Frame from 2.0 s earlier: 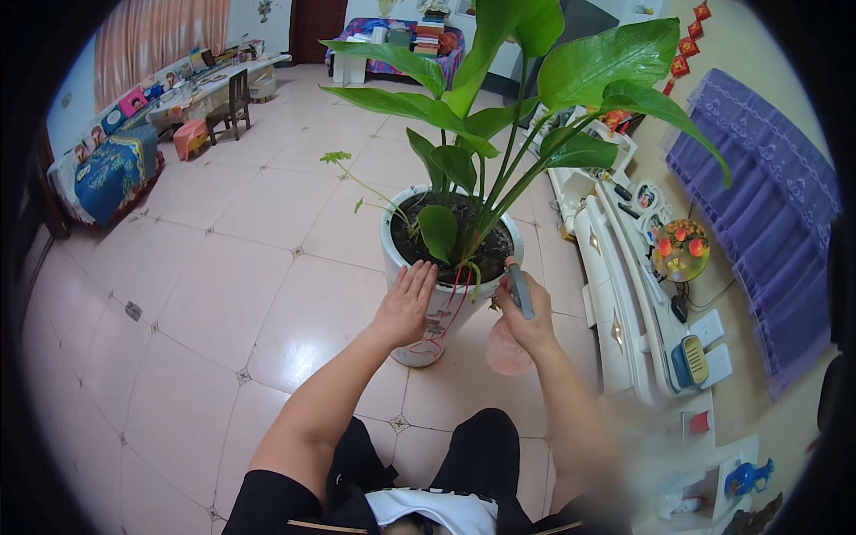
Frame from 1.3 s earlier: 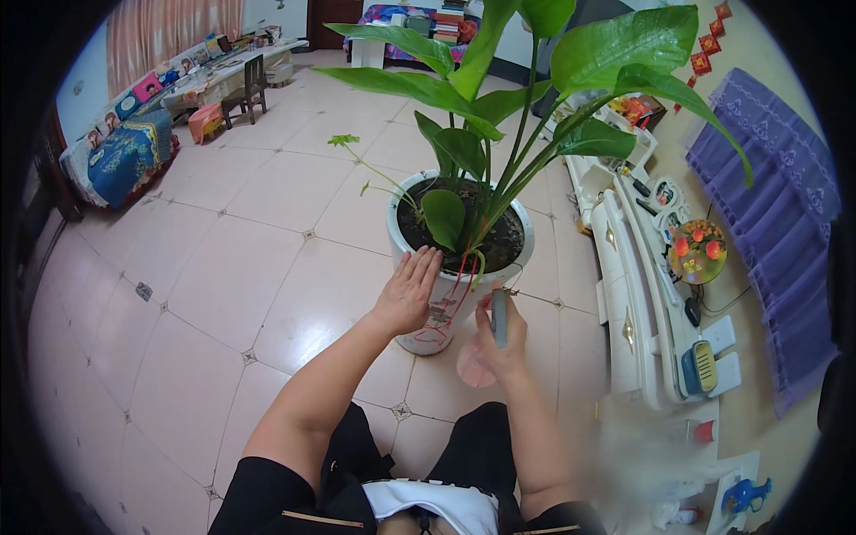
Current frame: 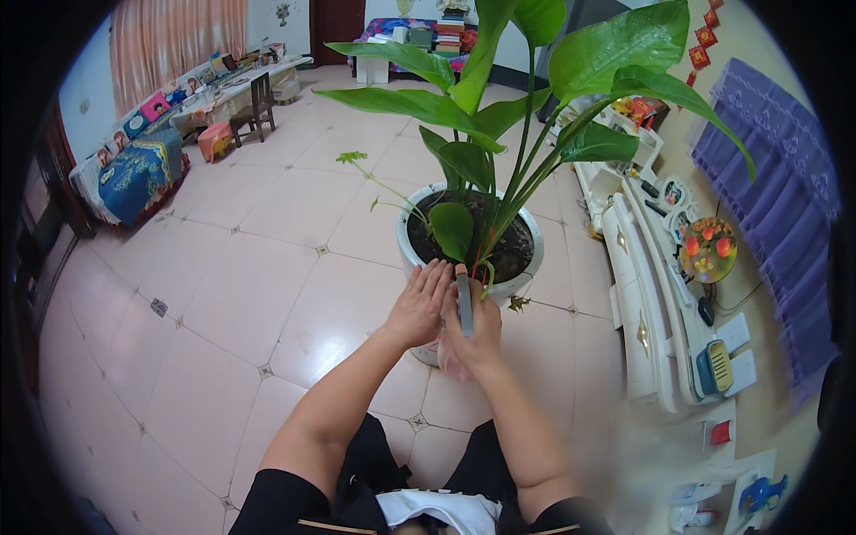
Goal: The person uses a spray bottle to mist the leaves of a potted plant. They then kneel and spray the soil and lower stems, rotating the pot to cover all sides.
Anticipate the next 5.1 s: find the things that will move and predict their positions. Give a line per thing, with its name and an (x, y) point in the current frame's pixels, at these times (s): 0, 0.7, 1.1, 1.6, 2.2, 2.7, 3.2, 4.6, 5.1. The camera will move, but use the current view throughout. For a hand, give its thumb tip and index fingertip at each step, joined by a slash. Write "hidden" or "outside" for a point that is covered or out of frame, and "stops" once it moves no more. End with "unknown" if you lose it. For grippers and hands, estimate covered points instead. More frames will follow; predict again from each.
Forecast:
pink spray bottle with grey trigger head: (457, 336) (468, 342) (475, 364) (434, 354) (431, 342) (428, 347) (426, 342) (416, 310) (394, 276)
left hand: (438, 308)/(448, 267) (432, 307)/(444, 264) (456, 383)/(454, 314) (461, 356)/(436, 301) (446, 326)/(441, 299) (440, 332)/(438, 300) (441, 328)/(443, 300) (437, 293)/(446, 248) (413, 262)/(420, 235)
right hand: (449, 295)/(458, 281) (462, 304)/(470, 279) (464, 338)/(476, 317) (424, 367)/(461, 318) (473, 394)/(482, 375) (487, 314)/(511, 276) stops

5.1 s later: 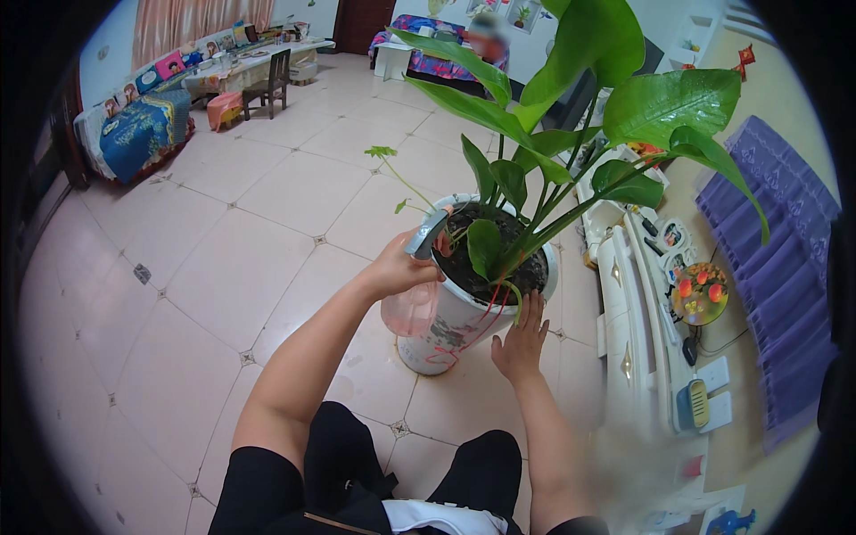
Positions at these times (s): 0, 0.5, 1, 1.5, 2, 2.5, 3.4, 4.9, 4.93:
pink spray bottle with grey trigger head: (415, 284) (410, 259) (405, 276) (389, 303) (406, 297) (434, 286) (446, 358) (465, 283) (465, 282)
left hand: (437, 273)/(447, 246) (436, 246)/(440, 228) (431, 266)/(438, 248) (412, 293)/(421, 272) (433, 289)/(442, 267) (462, 275)/(471, 252) (471, 346)/(470, 317) (486, 265)/(484, 242) (486, 265)/(485, 241)

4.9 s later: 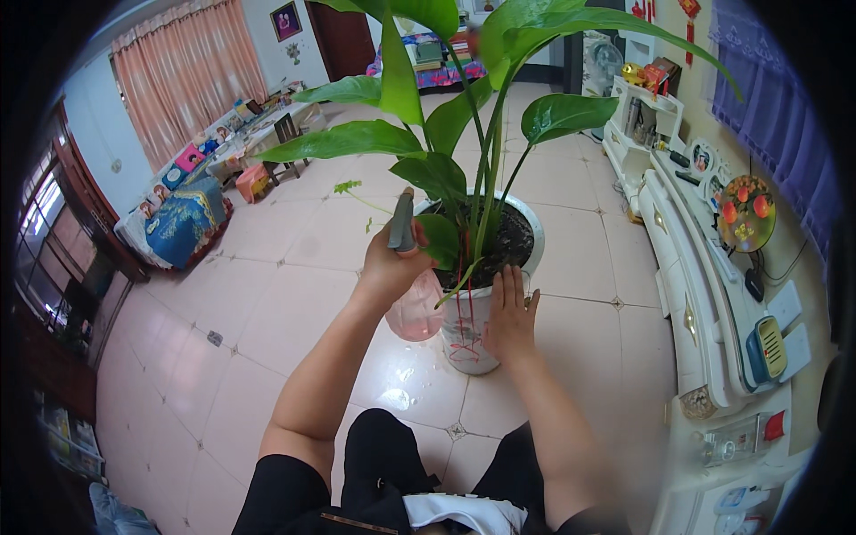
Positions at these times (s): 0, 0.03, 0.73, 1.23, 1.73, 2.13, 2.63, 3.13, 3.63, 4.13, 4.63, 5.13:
pink spray bottle with grey trigger head: (412, 277) (411, 276) (410, 265) (409, 284) (413, 306) (397, 273) (426, 295) (414, 307) (411, 334) (491, 364) (501, 365) (513, 341)
left hand: (428, 255)/(420, 235) (428, 255)/(420, 234) (428, 245)/(420, 224) (425, 267)/(421, 241) (432, 287)/(425, 265) (418, 247)/(408, 215) (450, 279)/(453, 248) (438, 292)/(436, 263) (430, 313)/(420, 277) (492, 366)/(478, 311) (432, 280)/(416, 247) (432, 279)/(419, 242)

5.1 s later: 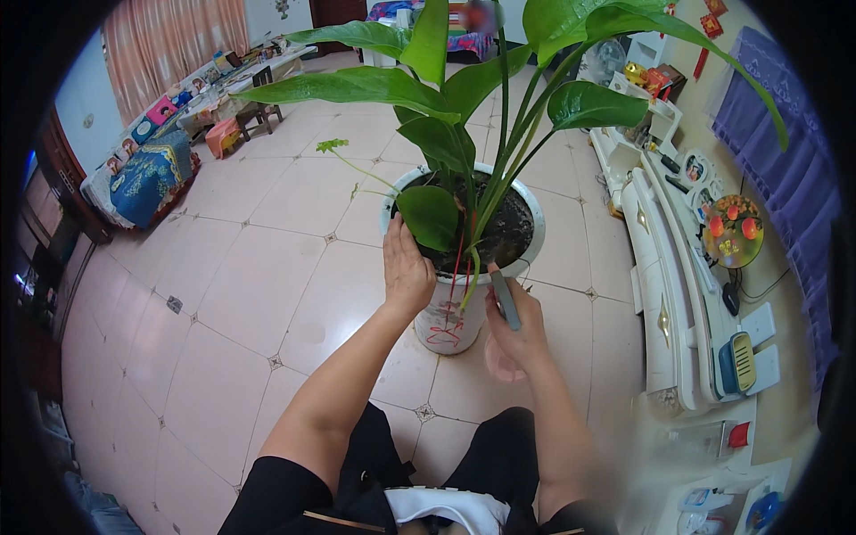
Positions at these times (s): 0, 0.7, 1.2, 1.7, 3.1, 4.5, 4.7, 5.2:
pink spray bottle with grey trigger head: (507, 334) (510, 329) (514, 326) (524, 320) (539, 305) (528, 309) (526, 302) (525, 278)
right hand: (491, 305)/(493, 285) (493, 296)/(494, 285) (490, 289)/(490, 279) (496, 283)/(499, 277) (526, 258)/(529, 253) (506, 270)/(504, 255) (504, 261)/(507, 258) (503, 231)/(503, 213)

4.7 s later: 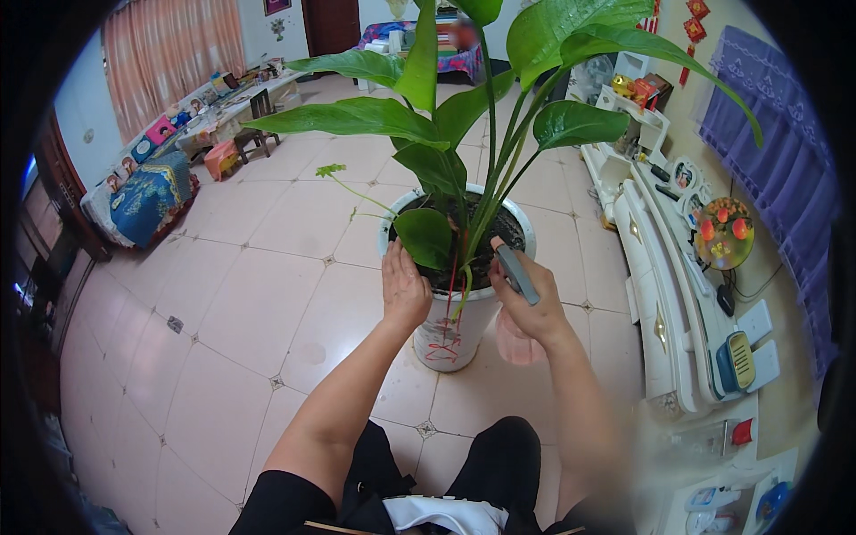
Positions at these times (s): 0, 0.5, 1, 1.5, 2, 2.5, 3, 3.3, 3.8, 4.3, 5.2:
pink spray bottle with grey trigger head: (520, 314) (518, 291) (520, 319) (519, 331) (514, 325) (531, 314) (542, 293) (547, 291) (580, 275) (562, 281) (534, 301)
right hand: (498, 276)/(501, 273) (496, 247)/(495, 230) (499, 283)/(497, 271) (497, 295)/(496, 288) (487, 291)/(488, 285) (513, 273)/(510, 256) (527, 252)/(527, 247) (530, 248)/(530, 242) (565, 225)/(565, 191) (544, 230)/(547, 230) (520, 260)/(520, 254)

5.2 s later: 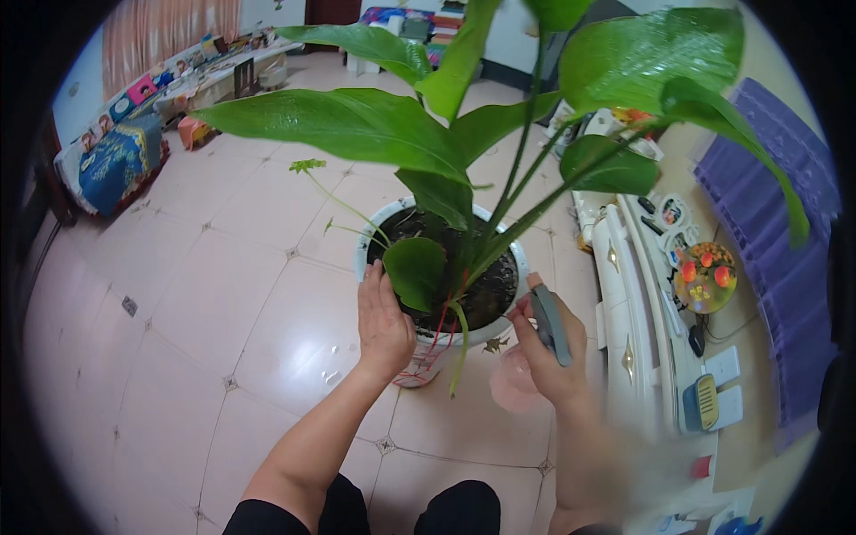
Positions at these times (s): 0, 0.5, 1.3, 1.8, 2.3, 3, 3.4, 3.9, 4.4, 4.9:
pink spray bottle with grey trigger head: (531, 360) (509, 360) (457, 365) (454, 371) (397, 152) (263, 117) (271, 178) (298, 163) (313, 184) (337, 223)
left hand: (393, 312)/(386, 269) (386, 348)/(367, 299) (117, 397)/(107, 379) (137, 280)/(137, 259) (204, 211)/(209, 194) (275, 185)/(292, 176) (266, 236)/(288, 227) (257, 282)/(278, 275) (281, 287)/(301, 279) (296, 303)/(314, 292)
right hand: (521, 312)/(521, 304) (492, 316)/(492, 299) (498, 267)/(510, 261) (525, 259)/(544, 237) (488, 113)/(504, 108) (330, 97)/(350, 91) (326, 164)/(341, 161) (347, 143)/(368, 134) (353, 156)/(383, 147) (374, 178)/(410, 157)

